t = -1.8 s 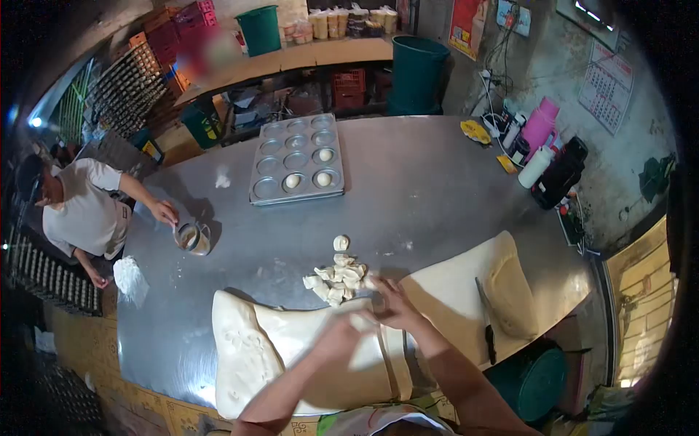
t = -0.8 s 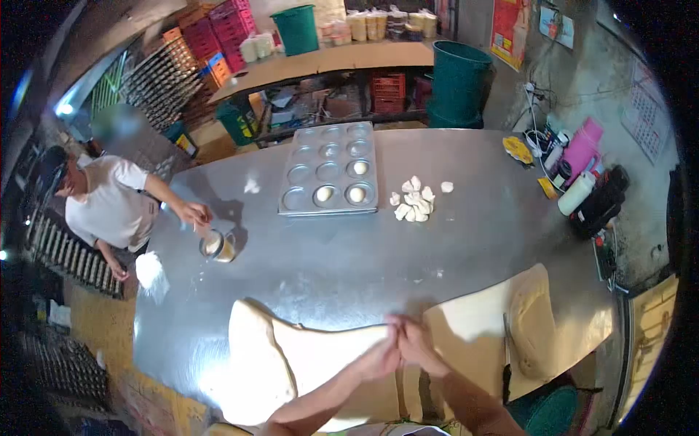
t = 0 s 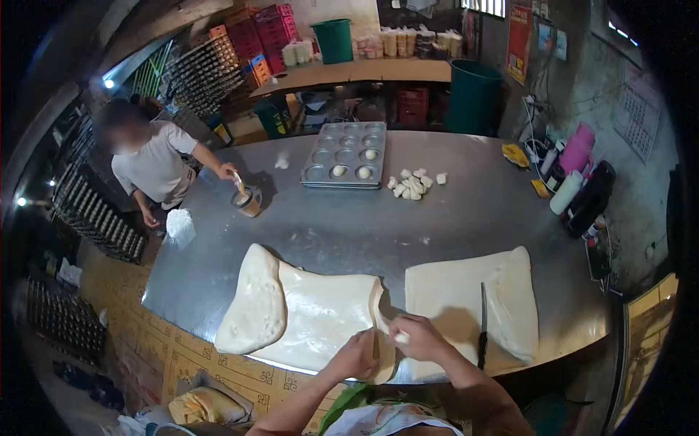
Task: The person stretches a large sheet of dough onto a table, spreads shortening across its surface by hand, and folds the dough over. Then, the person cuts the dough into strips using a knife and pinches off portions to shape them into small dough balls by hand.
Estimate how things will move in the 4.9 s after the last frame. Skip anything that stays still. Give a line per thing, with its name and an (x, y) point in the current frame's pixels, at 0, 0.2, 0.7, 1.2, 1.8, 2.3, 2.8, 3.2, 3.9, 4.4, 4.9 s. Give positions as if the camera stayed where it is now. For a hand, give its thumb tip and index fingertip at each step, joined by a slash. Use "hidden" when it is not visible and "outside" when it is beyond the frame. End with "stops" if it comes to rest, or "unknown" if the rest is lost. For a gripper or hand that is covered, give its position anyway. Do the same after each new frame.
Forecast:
long dough strip: (382, 325) (402, 338) (456, 339) (509, 329) (383, 338) (361, 310) (339, 314) (330, 315) stops
left hand: (379, 360)/(374, 328) (390, 351)/(387, 315) (405, 353)/(400, 327) (483, 382)/(491, 364) (383, 371)/(404, 342) (375, 307)/(378, 285) (377, 331)/(384, 320) (366, 320)/(374, 285) (379, 299)/(381, 283) (374, 322)/(381, 307) (365, 321)/(372, 311)
right hand: (398, 340)/(395, 336) (414, 367)/(424, 369) (520, 363)/(543, 367) (560, 335)/(576, 335) (402, 342)/(408, 336) (376, 303)/(382, 289) (380, 317)/(390, 309) (377, 297)/(383, 289) (380, 302)/(386, 291) (384, 300)/(393, 296) (370, 303)/(374, 285)

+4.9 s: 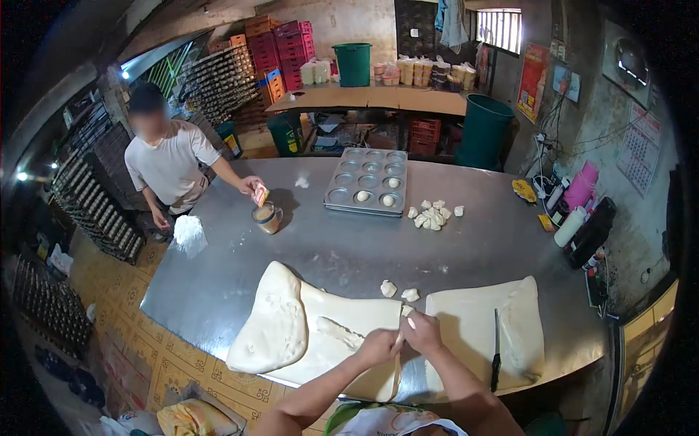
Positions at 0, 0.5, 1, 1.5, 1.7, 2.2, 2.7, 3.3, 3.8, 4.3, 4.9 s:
long dough strip: (352, 338) (350, 341) (343, 333) (347, 326) (351, 336) (362, 337) (345, 332) (371, 322) (387, 328) (386, 322) (397, 328)
left hand: (393, 344)/(399, 335) (375, 364)/(378, 358) (364, 366)/(373, 340) (376, 337)/(381, 300) (392, 335)/(399, 313) (408, 345)/(409, 333) (385, 345)/(389, 335) (373, 331)/(380, 316) (393, 347)/(399, 335) (390, 332)/(398, 321) (396, 327)/(406, 315)
right hand: (398, 326)/(403, 309) (516, 254)/(490, 270) (432, 229)/(395, 241) (380, 335)/(378, 317) (395, 335)/(395, 321) (408, 319)/(412, 310) (394, 317)/(399, 310) (376, 321)/(375, 305) (409, 320)/(413, 307) (385, 329)/(390, 316) (396, 331)/(398, 322)

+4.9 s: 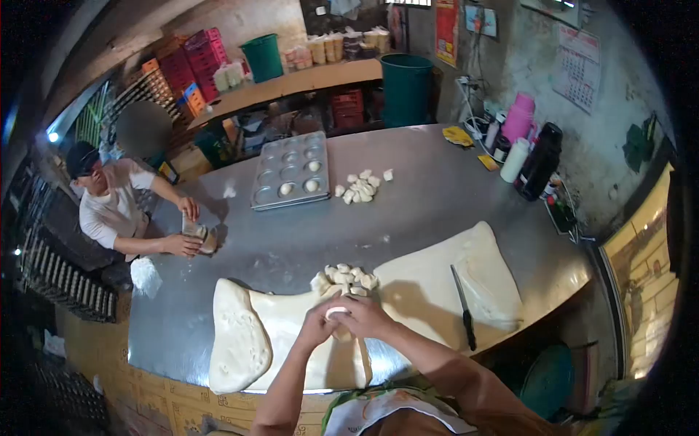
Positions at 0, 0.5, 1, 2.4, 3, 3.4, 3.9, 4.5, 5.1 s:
black-handled knife: (463, 307) (463, 307) (463, 307) (463, 307) (463, 307) (463, 307) (463, 307) (464, 307) (457, 326)
long dough strip: (337, 317) (332, 301) (366, 342) hidden (360, 279) (415, 302) hidden hidden hidden
bunch of small dough pieces: (344, 280) (344, 280) (344, 280) (356, 280) (379, 204) stops
left hand: (338, 316)/(344, 301) (336, 314)/(336, 307) (371, 344)/(378, 335) (345, 281)/(349, 270) (356, 286)/(351, 246) (410, 321)/(411, 323) (470, 323)/(475, 313) (377, 304)/(376, 305) (371, 282)/(366, 283)
right hand: (335, 321)/(336, 312) (343, 304)/(347, 296) (371, 301)/(377, 297) (363, 287)/(357, 260) (356, 288)/(354, 269) (417, 303)/(417, 292) (438, 272)/(443, 248) (466, 325)/(476, 306) (464, 347)/(464, 343)

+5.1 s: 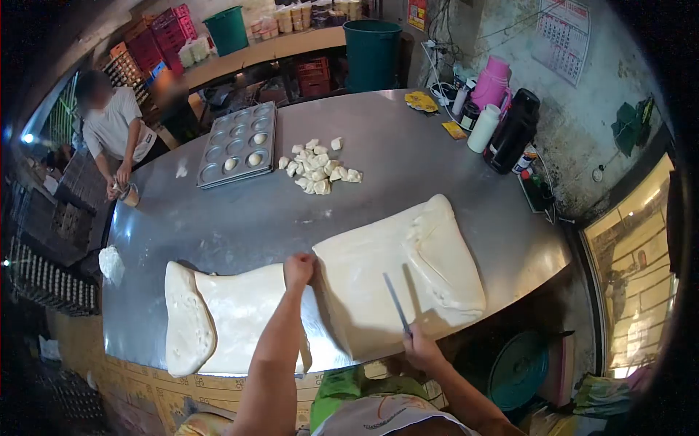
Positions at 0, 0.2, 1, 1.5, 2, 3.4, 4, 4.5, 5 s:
black-handled knife: (401, 314) (374, 309) (370, 353) (422, 360) (414, 314) (423, 373) (367, 247) (390, 312) (425, 356)
left hand: (311, 260)/(308, 261) (314, 254)/(310, 254) (313, 269)/(313, 264) (327, 299)/(325, 284) (309, 282)/(311, 271) (335, 310)/(330, 290) (306, 291)/(305, 277) (330, 314)/(330, 299) (334, 346)/(334, 331)
right hand: (407, 339)/(409, 333) (380, 338)/(380, 320) (372, 378)/(377, 352) (426, 393)/(425, 371) (415, 341)/(415, 316) (430, 410)/(435, 384) (377, 269)/(376, 255) (397, 331)/(391, 309) (427, 382)/(436, 366)

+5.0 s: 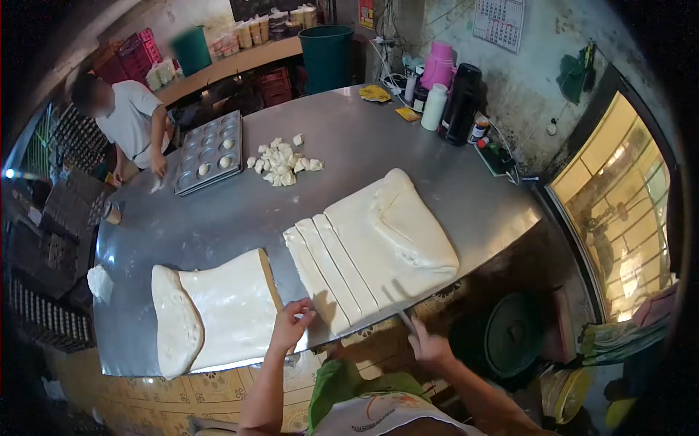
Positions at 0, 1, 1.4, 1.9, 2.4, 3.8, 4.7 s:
black-handled knife: (407, 322) (378, 252) stops
long dough strip: hidden (326, 297) (357, 280) (245, 317) (216, 298) (244, 304) (246, 304)
left hand: (312, 314)/(310, 301) (322, 313)/(314, 277) (314, 322)/(307, 309) (290, 331)/(295, 317) (247, 286)/(243, 264) (273, 286)/(273, 272) (280, 300)/(284, 289)
right hand: (413, 343)/(419, 327) (312, 301)/(313, 279) (370, 246)/(391, 222) (258, 323)/(256, 308) (239, 283)/(228, 270) (274, 294)/(273, 276) (276, 285)/(276, 269)

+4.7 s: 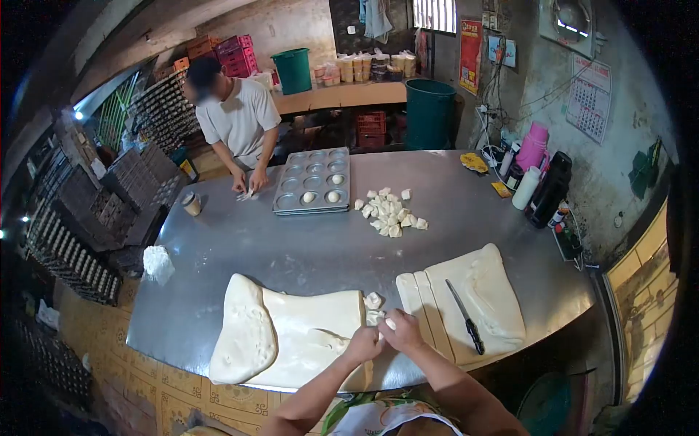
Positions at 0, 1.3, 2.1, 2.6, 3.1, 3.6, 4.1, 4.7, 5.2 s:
long dough strip: (344, 341) (346, 342) (362, 326) (379, 350) (373, 325) (369, 329) (358, 315) (380, 312) (383, 327)
left hand: (379, 344)/(384, 335) (374, 343)/(377, 334) (376, 338)/(375, 323) (374, 350)/(383, 331) (370, 338)/(374, 328) (375, 327)/(376, 313) (370, 315)/(367, 297) (377, 308)/(382, 284) (377, 345)/(386, 332)
right hand: (381, 331)/(383, 316) (383, 326)/(387, 315) (374, 323)/(377, 311) (380, 321)/(388, 314) (370, 321)/(375, 309) (370, 334)/(373, 326) (373, 330)/(377, 307) (386, 316)/(381, 298) (385, 326)/(390, 315)

